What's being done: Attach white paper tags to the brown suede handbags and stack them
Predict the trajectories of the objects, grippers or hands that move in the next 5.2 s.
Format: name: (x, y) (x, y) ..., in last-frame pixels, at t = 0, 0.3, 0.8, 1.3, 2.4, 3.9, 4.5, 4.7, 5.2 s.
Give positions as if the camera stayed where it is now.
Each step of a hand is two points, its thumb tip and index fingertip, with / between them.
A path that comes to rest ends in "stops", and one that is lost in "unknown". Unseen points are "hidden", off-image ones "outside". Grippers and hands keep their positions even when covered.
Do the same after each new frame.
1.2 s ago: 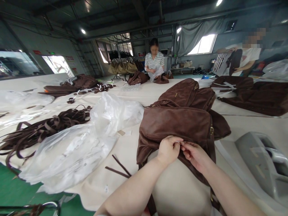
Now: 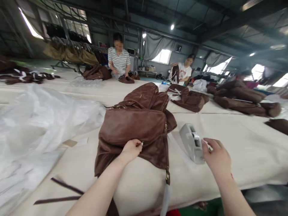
piece of clear tape: hidden hidden (209, 156) (195, 149) (142, 144) hidden hidden hidden hidden
left hand: (142, 145)/(142, 149) (142, 144)/(142, 149) (142, 145)/(142, 148) (140, 149)/(142, 148) (138, 146)/(141, 144) (140, 146)/(142, 146) (140, 148)/(143, 145) (140, 148)/(143, 145) (141, 146)/(142, 140)
right hand: (201, 143)/(200, 141) (209, 149)/(204, 149) (211, 160)/(210, 160) (190, 148)/(189, 148) (141, 145)/(142, 147) (141, 148)/(141, 150) (141, 147)/(141, 152) (142, 147)/(143, 153) (144, 141)/(147, 147)

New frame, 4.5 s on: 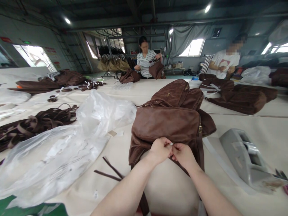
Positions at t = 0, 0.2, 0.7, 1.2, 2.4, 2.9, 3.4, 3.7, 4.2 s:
white paper tag: (171, 145) (172, 144) (171, 142) (171, 143) (165, 149) stops
left hand: (169, 147)/(172, 146) (169, 148)/(172, 145) (170, 146)/(172, 140) (171, 144)/(172, 148) (169, 139)/(170, 138) (169, 138)/(169, 141) (169, 138)/(169, 141) (159, 131)/(159, 131) (143, 125)/(143, 125)
right hand: (170, 147)/(170, 152) (171, 147)/(172, 154) (174, 142)/(178, 149) (174, 142)/(176, 147) (194, 135)/(192, 136) (194, 134)/(197, 130) (192, 136)/(195, 134) (192, 136)/(195, 134) (193, 136)/(197, 134)

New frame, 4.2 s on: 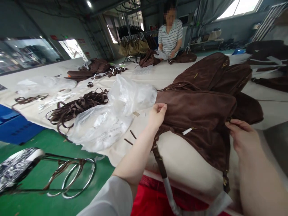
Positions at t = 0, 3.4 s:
left hand: (165, 107)/(166, 107) (129, 102)/(125, 104)

